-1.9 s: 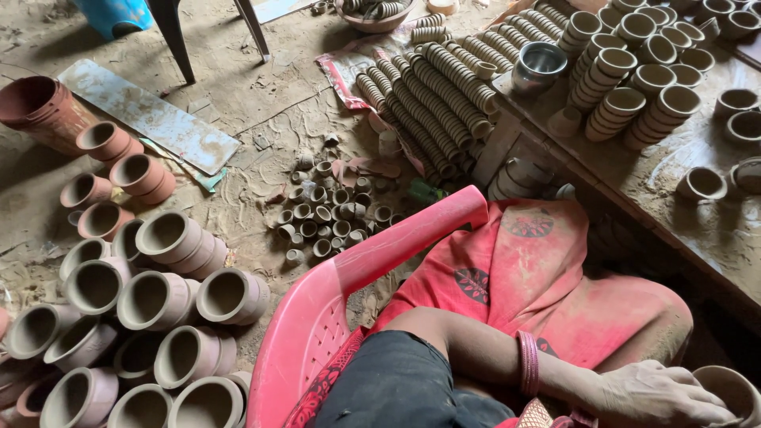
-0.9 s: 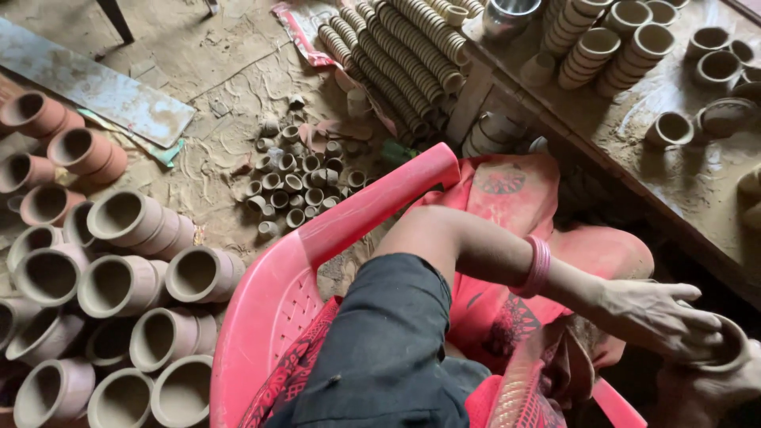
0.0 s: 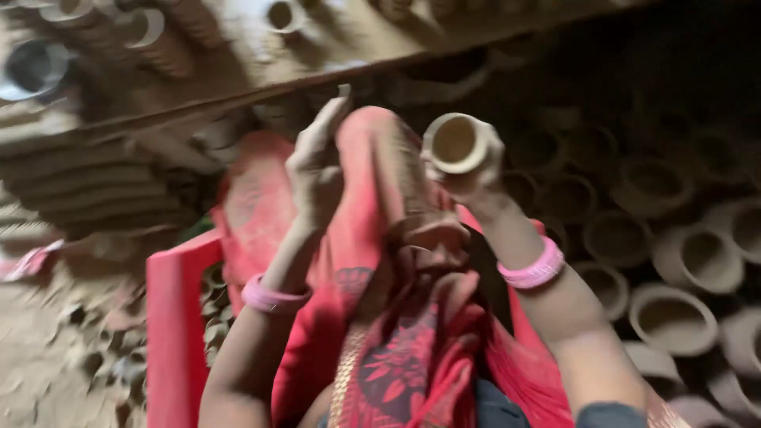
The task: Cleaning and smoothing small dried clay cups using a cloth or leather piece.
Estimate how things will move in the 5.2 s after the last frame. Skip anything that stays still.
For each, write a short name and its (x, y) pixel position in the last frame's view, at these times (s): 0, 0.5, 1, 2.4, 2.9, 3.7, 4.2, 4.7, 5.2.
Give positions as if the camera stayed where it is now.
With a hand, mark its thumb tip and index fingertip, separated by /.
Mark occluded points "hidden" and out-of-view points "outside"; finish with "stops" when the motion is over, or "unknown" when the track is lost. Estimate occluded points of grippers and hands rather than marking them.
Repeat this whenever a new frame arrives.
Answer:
small clay cup: (455, 144) (446, 154) (438, 159) (452, 168) hidden hidden hidden hidden hidden
gray worn cloth piece: (344, 93) (366, 148) (371, 155) (362, 181) (364, 197) (360, 196) (397, 254) (399, 201) (357, 202)
left hand: (364, 145)/(370, 118) (362, 167)/(363, 139) (369, 174)/(366, 141) (317, 144)/(345, 131) (442, 214)/(433, 166) (437, 227)/(448, 188) (406, 169)/(410, 134) (395, 164)/(401, 137) (433, 200)/(435, 162)
right hand: (480, 119)/(444, 134) (472, 136)/(444, 135) (462, 140)/(439, 139) (455, 156)/(426, 161) (431, 155)/(409, 173) (417, 186)/(410, 188) (410, 188)/(402, 178) (400, 195)/(402, 187) (403, 201)/(408, 195)

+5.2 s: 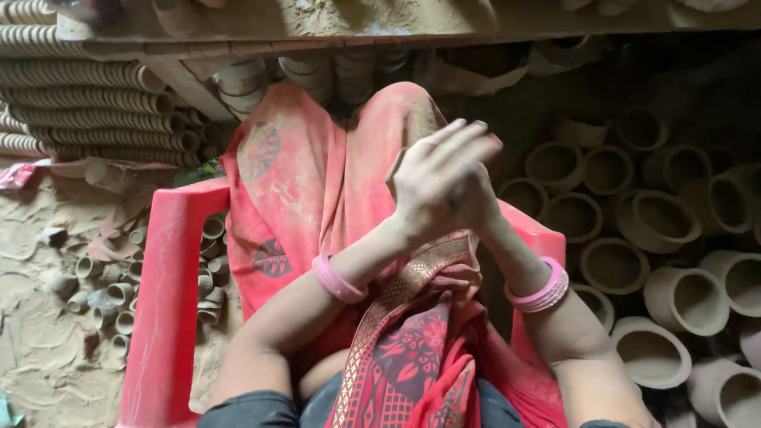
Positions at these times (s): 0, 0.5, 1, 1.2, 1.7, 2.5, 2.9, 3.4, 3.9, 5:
small clay cup: hidden hidden (457, 178) (480, 162) (470, 128) (458, 147) (459, 127) (491, 154) (492, 159) (486, 166)
gray worn cloth piece: (396, 172) (397, 192) (412, 181) (399, 165) (389, 92) (434, 114) (424, 142) (381, 139) (385, 143) (419, 152)
left hand: (478, 184)/(492, 143) (434, 128)/(443, 100) (411, 138)/(432, 128) (375, 122)/(402, 113) (361, 104)/(372, 86) (397, 102)/(419, 98) (361, 96)/(392, 90) (339, 110)/(367, 101) (365, 121)/(379, 107) (474, 187)/(471, 133)
right hand: (437, 181)/(442, 175) (441, 170)/(435, 169) (458, 170)/(456, 157) (444, 168)/(477, 141) (461, 139)/(482, 109) (461, 140)/(473, 120) (446, 153)/(455, 132) (517, 124)/(470, 131) (520, 131)/(472, 137) (495, 148)/(475, 141)

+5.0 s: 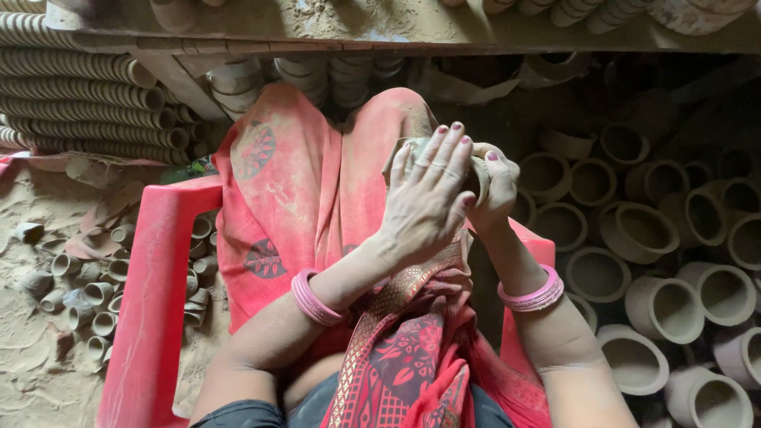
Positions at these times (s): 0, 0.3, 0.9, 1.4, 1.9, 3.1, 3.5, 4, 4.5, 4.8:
small clay cup: (478, 176) (461, 188) (485, 164) (458, 153) hidden (469, 158) (477, 171) stops
gray worn cloth piece: (413, 159) (424, 160) (444, 163) (393, 175) (423, 136) (388, 119) (384, 116) (443, 148) (426, 159) (441, 135)
left hand: (467, 197)/(466, 143) (462, 192)/(460, 138) (481, 217)/(494, 167) (393, 140)/(402, 105) (468, 177)/(465, 117) (385, 142)/(386, 112) (378, 137)/(383, 106) (430, 167)/(438, 137) (453, 197)/(468, 182) (453, 210)/(480, 176)
right hand: (488, 158)/(468, 150) (482, 162)/(462, 156) (487, 155)/(456, 160) (498, 136)/(454, 140) (468, 157)/(445, 157) (499, 129)/(441, 144) (506, 129)/(448, 159) (491, 138)/(451, 159) (486, 142)/(454, 152) (477, 153)/(452, 140)

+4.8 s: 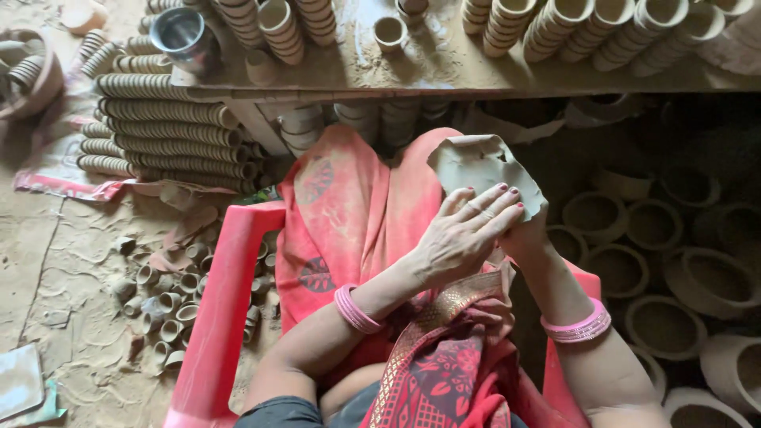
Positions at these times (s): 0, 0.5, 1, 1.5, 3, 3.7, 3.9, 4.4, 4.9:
small clay cup: (513, 202) (503, 203) (501, 202) (516, 217) (515, 200) (497, 217) (513, 206) (526, 196) (499, 170)
gray worn cloth piece: (482, 170) (463, 196) (447, 198) (469, 164) (473, 222) (452, 166) (487, 219) (422, 185) (445, 200)
left hand: (493, 238)/(518, 207) (496, 239)/(511, 220) (493, 229)/(517, 207) (478, 230)/(512, 223) (502, 249)/(524, 214) (462, 235)/(492, 231) (491, 245)/(515, 217) (415, 175)/(425, 148) (426, 175)/(443, 157)
right hand: (519, 188)/(494, 176) (516, 187)/(498, 183) (526, 170)/(494, 182) (517, 183)/(498, 188) (528, 190)/(506, 187) (501, 184)/(480, 196) (535, 179)/(500, 191) (555, 163)/(505, 179) (542, 164)/(505, 151)

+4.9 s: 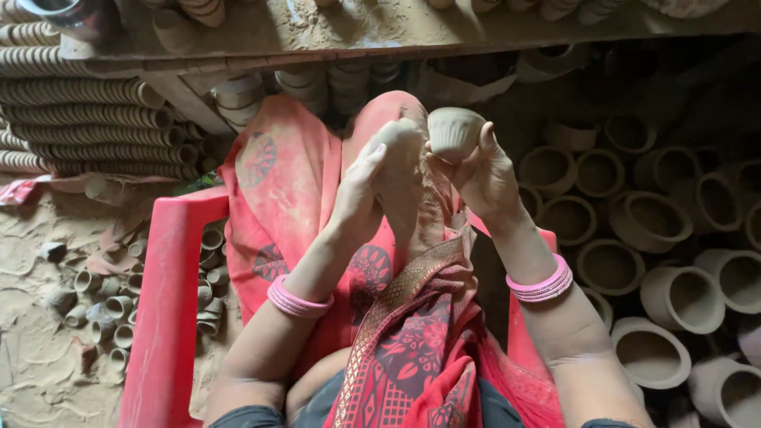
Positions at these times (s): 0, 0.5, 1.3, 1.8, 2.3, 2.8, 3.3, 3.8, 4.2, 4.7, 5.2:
small clay cup: (454, 133) (453, 129) (421, 149) (432, 138) (440, 138) (446, 138) (427, 148) (440, 144) (442, 145) (421, 152) (426, 154)
gray worn cloth piece: (401, 172) (382, 159) (388, 166) (374, 143) (390, 139) (387, 144) (363, 125) (382, 137) (384, 154) (354, 124) (396, 134)
left hand: (376, 147)/(393, 124) (370, 147)/(384, 123) (362, 146)/(390, 124) (397, 165)/(391, 121) (419, 174)/(416, 132) (419, 174)/(417, 133) (373, 148)/(373, 109) (423, 179)/(424, 138) (415, 181)/(413, 138) (359, 149)/(360, 117) (399, 172)/(395, 131)
right hand: (499, 124)/(459, 112) (488, 124)/(437, 125) (434, 172)/(426, 161) (446, 160)/(438, 141) (442, 159)/(434, 147) (444, 156)/(437, 147) (446, 159)/(430, 143) (442, 161)/(433, 152) (437, 163)/(430, 155) (443, 161)/(427, 144) (433, 166)/(428, 155)

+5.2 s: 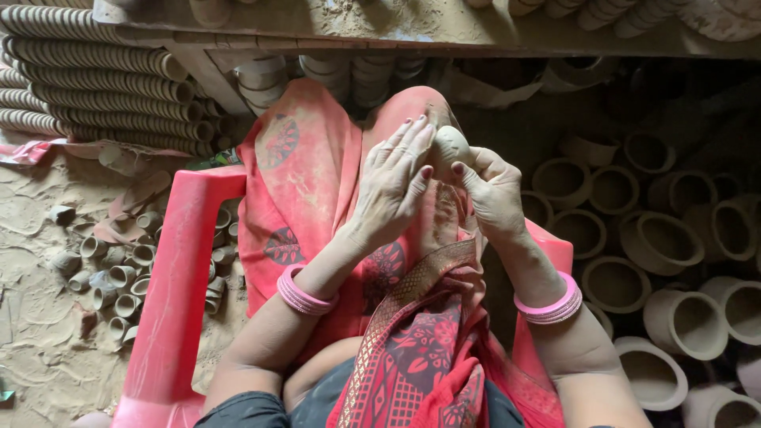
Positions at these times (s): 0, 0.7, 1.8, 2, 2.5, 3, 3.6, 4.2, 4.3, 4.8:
small clay cup: (451, 152) (458, 165) (434, 164) (429, 164) (427, 163) (435, 163) (445, 163) (443, 158) hidden hidden
gray worn cloth piece: (426, 128) (387, 163) (382, 175) (404, 150) (398, 155) (417, 136) (437, 134) (434, 128) (427, 137) (421, 137)
left hand: (424, 167)/(424, 125) (437, 178)/(443, 133) (432, 178)/(439, 140) (416, 164)/(423, 136) (396, 142)/(415, 126) (444, 166)/(449, 123) (431, 146)/(436, 109) (411, 154)/(421, 120) (412, 155)/(422, 122) (379, 162)/(391, 168)
right hand: (457, 164)/(452, 153) (460, 181)/(444, 159) (453, 183)/(438, 164) (447, 182)/(434, 165) (438, 184)/(431, 167) (447, 185)/(443, 171) (450, 189)/(434, 169) (430, 186)/(424, 162) (443, 176)/(439, 151) (447, 195)/(435, 171)

